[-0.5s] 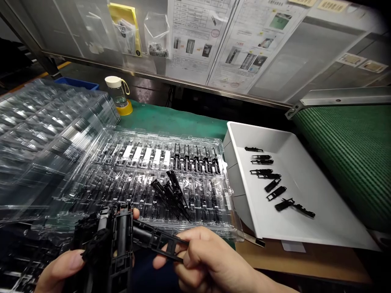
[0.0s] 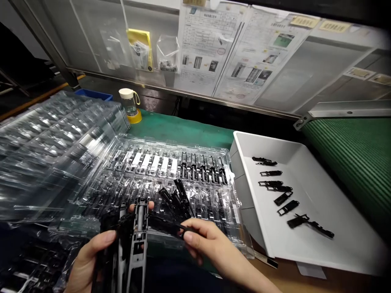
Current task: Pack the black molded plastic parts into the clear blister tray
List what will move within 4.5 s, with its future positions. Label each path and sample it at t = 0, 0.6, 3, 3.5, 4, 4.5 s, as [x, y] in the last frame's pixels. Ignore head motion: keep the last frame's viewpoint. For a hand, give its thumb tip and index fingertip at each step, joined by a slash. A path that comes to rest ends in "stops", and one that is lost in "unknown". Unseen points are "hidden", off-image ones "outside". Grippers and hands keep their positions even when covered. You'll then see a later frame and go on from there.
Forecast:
bunch of black plastic parts: [125, 248] [111, 232] hidden hidden [71, 211] [72, 217]
black molded plastic part: [168, 227] [155, 219] [116, 156] stops
left hand: [120, 221]/[140, 214] [135, 234]/[130, 206] unknown
right hand: [183, 234]/[180, 242] [167, 236]/[164, 216] [114, 167]/[111, 156] [127, 163]/[127, 156] [105, 176]/[108, 177] [114, 199]/[118, 192]

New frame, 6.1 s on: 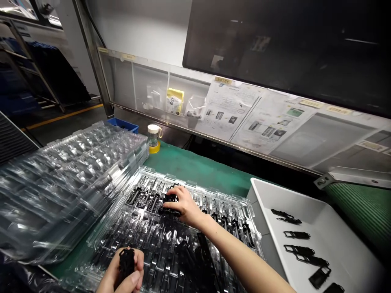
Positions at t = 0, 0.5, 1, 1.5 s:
bunch of black plastic parts: hidden hidden [168, 267] [198, 219]
right hand: [176, 210]/[163, 206] [173, 224]/[168, 205] [166, 288]/[166, 259] [200, 226]/[194, 218]

